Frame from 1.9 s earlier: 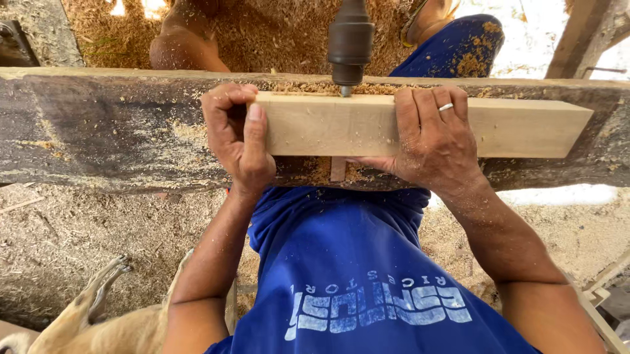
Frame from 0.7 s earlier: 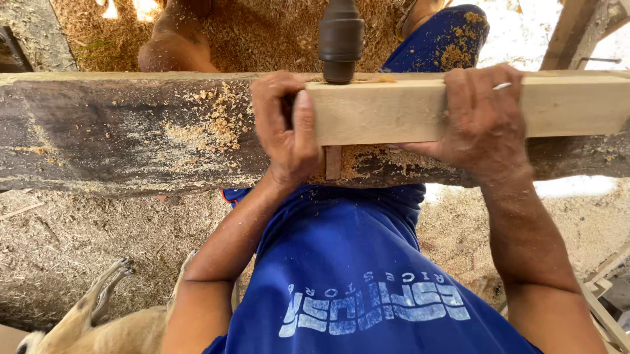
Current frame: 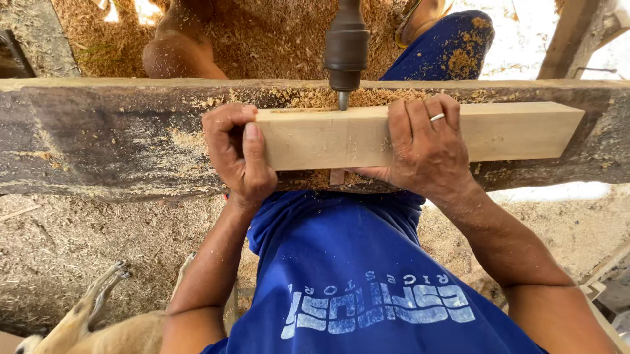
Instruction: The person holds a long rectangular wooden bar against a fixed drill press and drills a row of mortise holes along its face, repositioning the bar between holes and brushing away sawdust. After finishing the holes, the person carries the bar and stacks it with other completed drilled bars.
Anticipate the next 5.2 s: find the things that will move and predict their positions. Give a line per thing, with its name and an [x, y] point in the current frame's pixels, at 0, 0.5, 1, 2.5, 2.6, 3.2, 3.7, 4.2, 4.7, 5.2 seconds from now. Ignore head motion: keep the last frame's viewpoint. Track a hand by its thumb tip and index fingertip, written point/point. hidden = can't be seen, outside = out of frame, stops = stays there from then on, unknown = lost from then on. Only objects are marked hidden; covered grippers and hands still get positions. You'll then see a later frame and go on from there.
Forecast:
long pale wooden bar: [415, 135] [419, 121] [492, 123] [416, 131] [414, 137] [457, 178] [462, 160] [468, 139] [470, 125] [471, 129]
left hand: [248, 124]/[248, 113] [248, 102]/[250, 92] [329, 112]/[326, 104] [253, 101]/[247, 86] [262, 104]/[251, 87] [337, 188]/[311, 147] [303, 134]/[300, 133] [307, 148]/[318, 139] [309, 144]/[323, 135] [311, 146]/[323, 135]
right hand: [349, 172]/[397, 102] [348, 161]/[399, 89] [403, 154]/[461, 86] [319, 159]/[379, 90] [326, 159]/[382, 93] [381, 207]/[422, 139] [398, 195]/[427, 139] [428, 146]/[442, 126] [414, 148]/[447, 120] [420, 140]/[446, 120]

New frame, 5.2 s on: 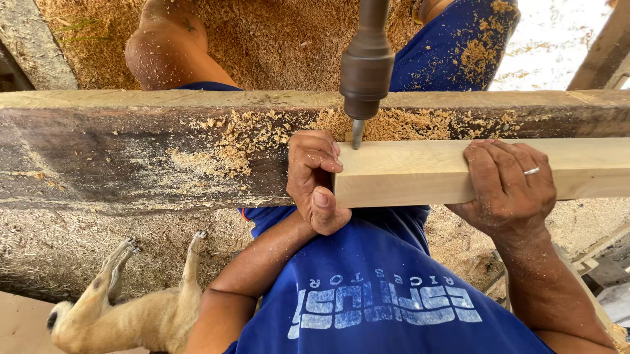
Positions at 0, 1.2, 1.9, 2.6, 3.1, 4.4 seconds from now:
long pale wooden bar: [500, 171] [500, 163] [500, 177] [510, 171] [515, 165] [493, 189]
left hand: [324, 190]/[336, 166] [333, 187]/[337, 153] [337, 193]/[337, 167] [332, 181]/[336, 154] [335, 176]/[336, 150] [325, 203]/[329, 178]
right hand: [439, 163]/[470, 147] [439, 159]/[479, 141] [443, 167]/[472, 150] [448, 157]/[475, 142] [461, 160]/[479, 137] [435, 182]/[460, 162]

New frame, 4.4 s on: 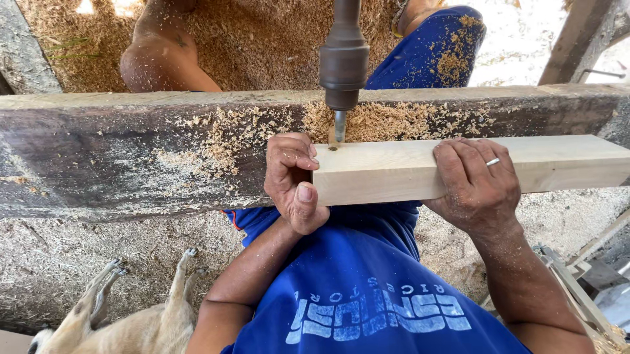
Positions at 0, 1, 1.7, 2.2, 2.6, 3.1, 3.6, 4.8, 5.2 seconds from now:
long pale wooden bar: [472, 168] [472, 156] [477, 145] [485, 126] [465, 167] [462, 161] [462, 155] [471, 145] [459, 170]
left hand: [308, 187]/[312, 166] [311, 176]/[312, 154] [315, 166]/[314, 141] [313, 146]/[311, 127] [307, 187]/[306, 165] [304, 181]/[303, 159] [305, 180]/[304, 156] [302, 165]/[301, 137] [290, 200]/[298, 162]
right hand: [418, 171]/[440, 148] [412, 164]/[444, 137] [425, 146]/[449, 127] [432, 128]/[454, 110] [410, 168]/[433, 146] [414, 157]/[436, 139] [406, 162]/[436, 139] [417, 141]/[445, 124] [408, 164]/[429, 148]

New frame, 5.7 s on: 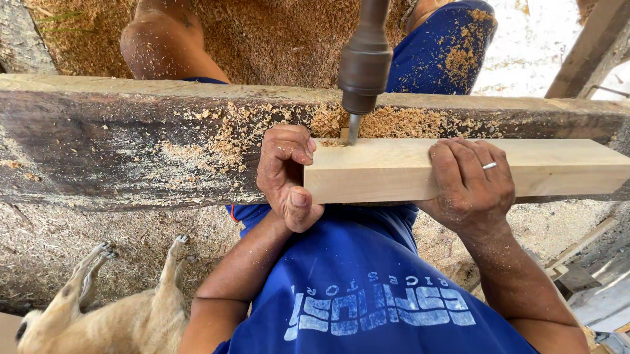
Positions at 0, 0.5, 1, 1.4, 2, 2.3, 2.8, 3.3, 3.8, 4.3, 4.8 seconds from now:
long pale wooden bar: [468, 168] [468, 161] [475, 142] [465, 173] [456, 178] [455, 171] [455, 169] [460, 157] [458, 162] [448, 179] [448, 170]
left hand: [303, 192]/[305, 159] [307, 184]/[304, 154] [312, 171]/[306, 138] [310, 187]/[304, 159] [296, 192]/[292, 165] [297, 188]/[294, 161] [291, 181]/[293, 152] [295, 178]/[295, 142] [291, 177]/[292, 147] [281, 199]/[286, 167] [283, 192]/[284, 164]
right hand: [416, 162]/[437, 145] [403, 163]/[438, 139] [428, 132]/[447, 118] [411, 165]/[434, 146] [402, 167]/[426, 152] [400, 165]/[428, 149] [391, 172]/[427, 146] [412, 150]/[434, 137] [396, 151]/[434, 137] [396, 171]/[419, 152] [384, 173]/[419, 148]

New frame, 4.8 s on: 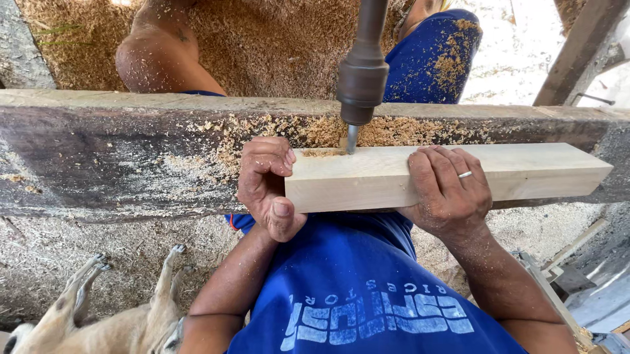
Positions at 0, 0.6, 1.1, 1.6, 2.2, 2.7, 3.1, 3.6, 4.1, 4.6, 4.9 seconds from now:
long pale wooden bar: [445, 176] [447, 171] [450, 167] [459, 148] [442, 181] [439, 179] [437, 179] [436, 179] [439, 173] [444, 166] [452, 152]
left hand: [286, 200]/[286, 172] [284, 199]/[286, 168] [286, 195]/[286, 161] [285, 178]/[285, 142] [278, 210]/[279, 175] [274, 211]/[277, 178] [272, 207]/[275, 175] [273, 204]/[275, 172] [270, 205]/[275, 169] [269, 201]/[274, 160] [264, 188]/[269, 143]
right hand: [382, 180]/[415, 154] [378, 183]/[418, 151] [387, 169]/[421, 144] [408, 141]/[430, 126] [377, 187]/[410, 160] [375, 182]/[407, 158] [372, 186]/[407, 157] [373, 185]/[408, 156] [375, 177]/[408, 154] [385, 161]/[412, 145] [376, 155]/[418, 130]

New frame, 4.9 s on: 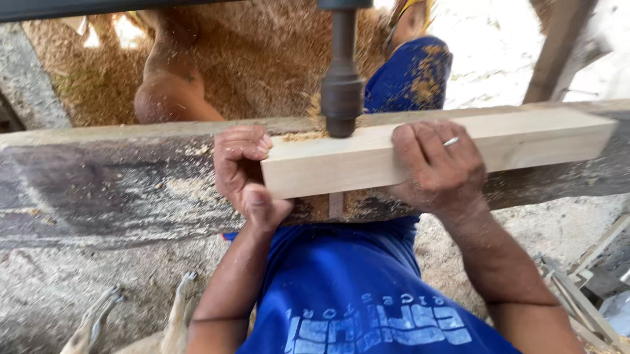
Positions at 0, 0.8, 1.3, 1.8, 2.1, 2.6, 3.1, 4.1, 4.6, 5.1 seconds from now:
long pale wooden bar: [435, 150] [411, 196] [411, 208] [432, 208] [450, 201] [480, 183] [506, 150] [459, 138] [429, 170] [457, 187]
left hand: [253, 197]/[259, 157] [256, 167]/[270, 141] [280, 164]/[290, 139] [298, 180]/[302, 152] [316, 185]/[314, 158] [340, 186]/[329, 159] [337, 166]/[330, 160] [291, 185]/[287, 179] [274, 154]/[273, 146] [314, 153]/[316, 151]
right hand: [367, 161]/[403, 133] [384, 209]/[399, 170] [380, 217]/[407, 181] [397, 221]/[416, 181] [416, 218]/[430, 176] [442, 203]/[453, 159] [460, 166]/[474, 130] [423, 162]/[436, 122] [390, 187]/[421, 155] [428, 208]/[451, 165]

